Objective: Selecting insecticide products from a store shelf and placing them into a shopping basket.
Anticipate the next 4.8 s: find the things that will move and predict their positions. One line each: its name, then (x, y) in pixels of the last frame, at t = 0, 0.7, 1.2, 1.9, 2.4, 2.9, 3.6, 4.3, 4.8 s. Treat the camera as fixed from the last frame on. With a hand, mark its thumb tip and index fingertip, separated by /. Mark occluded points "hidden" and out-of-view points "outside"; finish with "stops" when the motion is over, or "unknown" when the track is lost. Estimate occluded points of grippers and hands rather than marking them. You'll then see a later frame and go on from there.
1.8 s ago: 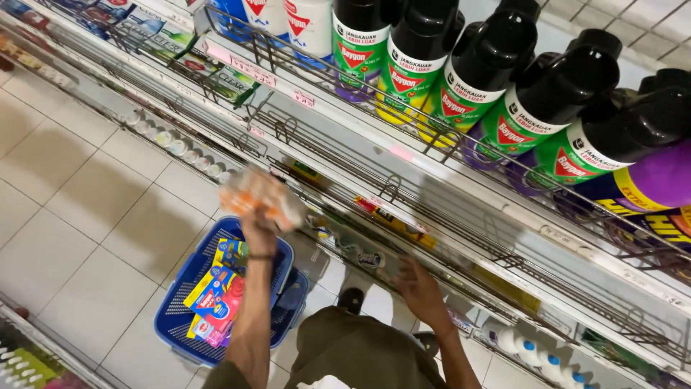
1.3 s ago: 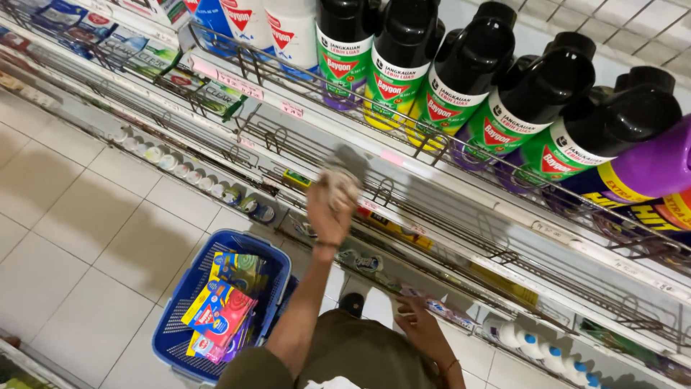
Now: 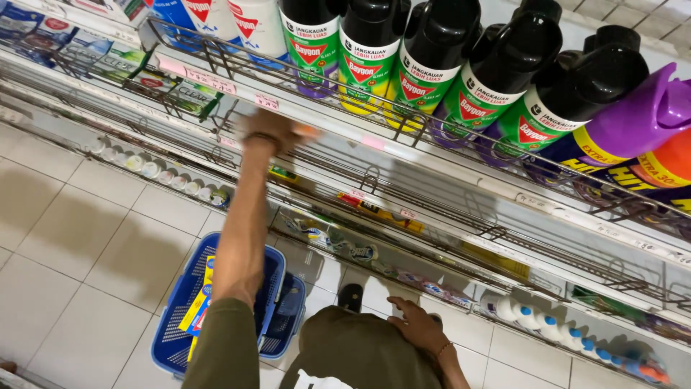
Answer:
orange and white checked cloth: (294, 131) (310, 138) (320, 142) (414, 193) (391, 185) (606, 268) (660, 296) (643, 385) (632, 326)
left hand: (314, 140)/(291, 132) (297, 127)/(291, 121) (332, 150)/(330, 141) (415, 193)/(417, 187) (398, 186)/(393, 179) (605, 267)/(594, 255) (672, 299)/(660, 296) outside (562, 385)/(567, 371)
right hand: (390, 318)/(389, 298) (402, 326)/(402, 309) (399, 309)/(400, 291) (401, 319)/(404, 300) (434, 343)/(434, 324) (477, 357)/(478, 339) (524, 379)/(524, 360) outside/(629, 387) (603, 330)/(636, 321)

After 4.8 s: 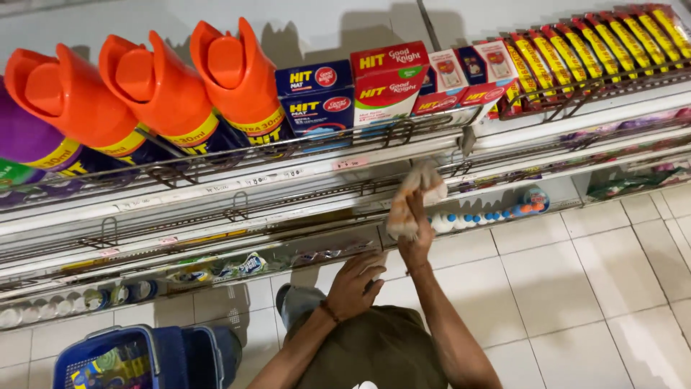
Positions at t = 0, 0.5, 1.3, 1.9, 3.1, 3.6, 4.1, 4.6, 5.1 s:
orange and white checked cloth: (415, 201) (446, 215) (360, 212) (320, 272) (3, 234) (87, 222) (203, 209) (184, 259) (343, 248)
left hand: (382, 282)/(383, 268) (375, 283)/(377, 271) (370, 295)/(370, 288) (316, 290)/(322, 279) (54, 215)/outside (138, 219)/(85, 216) (247, 206)/(200, 206) (197, 262)/(147, 264) (300, 268)/(276, 239)
right hand: (400, 216)/(413, 195) (432, 227)/(462, 206) (357, 228)/(345, 211) (332, 255)/(327, 251) (263, 275)/(263, 273) (280, 270)/(277, 268) (343, 261)/(337, 258) (371, 268)/(363, 261) (362, 243)/(353, 239)

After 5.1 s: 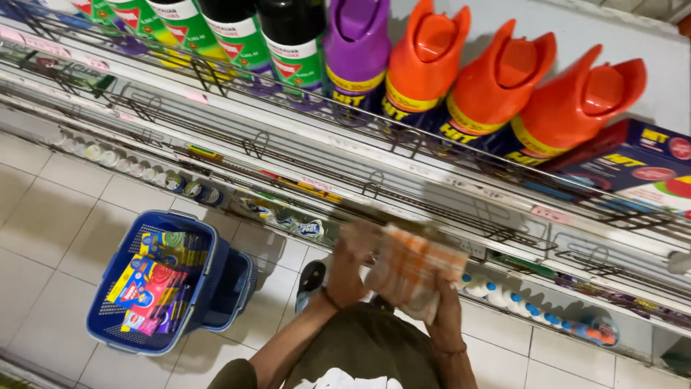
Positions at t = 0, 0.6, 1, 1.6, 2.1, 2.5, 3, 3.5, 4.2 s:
orange and white checked cloth: (416, 270) (418, 270) (406, 266) (451, 221) (484, 263) (449, 277) (485, 261) (507, 266) (369, 291)
left hand: (381, 270)/(373, 232) (340, 206)/(307, 184) (315, 193)/(281, 177) (224, 169)/(199, 158) (297, 226)/(281, 213) (332, 238)/(333, 225) (369, 262)/(372, 253) (375, 282)/(376, 274) (372, 298)/(362, 300)
right hand: (438, 276)/(429, 267) (443, 279)/(436, 273) (430, 274)/(422, 263) (425, 241)/(432, 230) (473, 278)/(482, 270) (455, 292)/(467, 276) (482, 277)/(486, 272) (548, 284)/(543, 267) (380, 288)/(378, 271)

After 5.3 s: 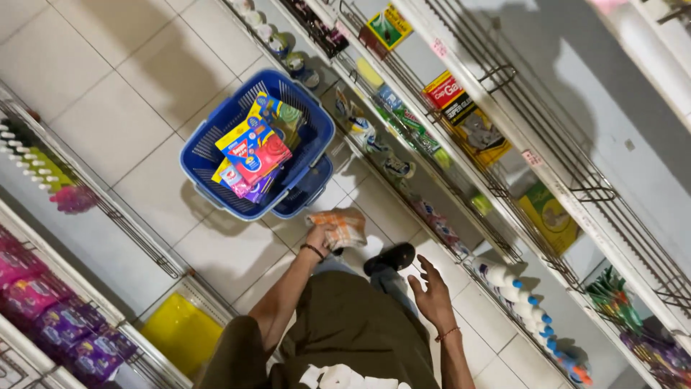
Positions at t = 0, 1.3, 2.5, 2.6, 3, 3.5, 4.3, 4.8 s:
orange and white checked cloth: (339, 228) (311, 196) (303, 211) stops
small pink repellent packet: (234, 180) (234, 180) (234, 180) (234, 180) (234, 180) (234, 174) (345, 171) (437, 220)
left hand: (334, 226)/(338, 219) (315, 220)/(316, 218) (269, 213)/(266, 208) (251, 208)/(247, 203) (223, 177)/(205, 177) (232, 175)/(224, 180) (341, 174)/(336, 174) (431, 236)/(435, 220)
right hand: (409, 277)/(419, 255) (399, 290)/(405, 273) (395, 254)/(395, 234) (386, 249)/(386, 229) (347, 228)/(346, 209) (335, 218)/(337, 198) (363, 188)/(366, 172) (445, 239)/(448, 230)

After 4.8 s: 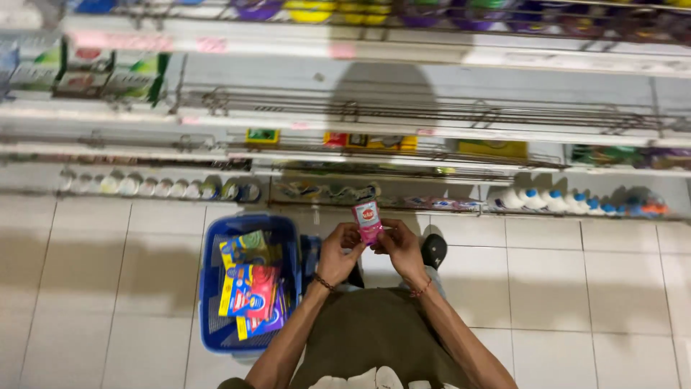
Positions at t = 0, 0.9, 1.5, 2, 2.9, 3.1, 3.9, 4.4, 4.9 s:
small pink repellent packet: (368, 223) (578, 183) (667, 139) hidden hidden hidden (618, 136) stops
left hand: (365, 243)/(359, 229) (574, 206)/(576, 181) (689, 141)/(684, 122) (661, 140)/(645, 138) (666, 131)/(651, 131) (674, 129)/(652, 134) (551, 210)/(549, 189) (446, 224)/(447, 213) (325, 258)/(325, 246)
right hand: (381, 234)/(380, 224) (595, 200)/(603, 185) outside outside (681, 133)/(677, 128) (678, 138)/(670, 132) (578, 214)/(567, 200) (453, 234)/(445, 227) (338, 263)/(329, 253)

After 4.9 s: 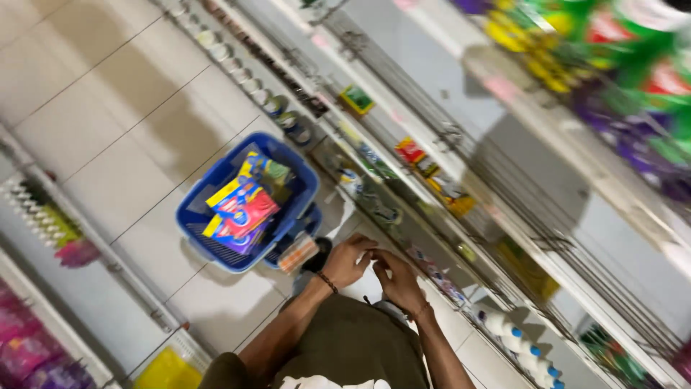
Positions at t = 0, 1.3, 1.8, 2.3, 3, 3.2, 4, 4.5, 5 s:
blue and red Baygon mosquito coil box: (244, 205) (267, 218) (340, 203) (539, 258) outside outside outside outside outside
left hand: (369, 254)/(376, 245) (262, 236)/(246, 228) (321, 222)/(310, 205) (507, 279)/(503, 246) (664, 309)/(670, 300) (635, 292)/(633, 283) (683, 321)/(662, 299) outside/(680, 307) outside/(688, 306)
right hand: (375, 267)/(372, 253) (293, 224)/(298, 213) (366, 233)/(370, 219) (552, 307)/(562, 286) outside outside outside outside outside

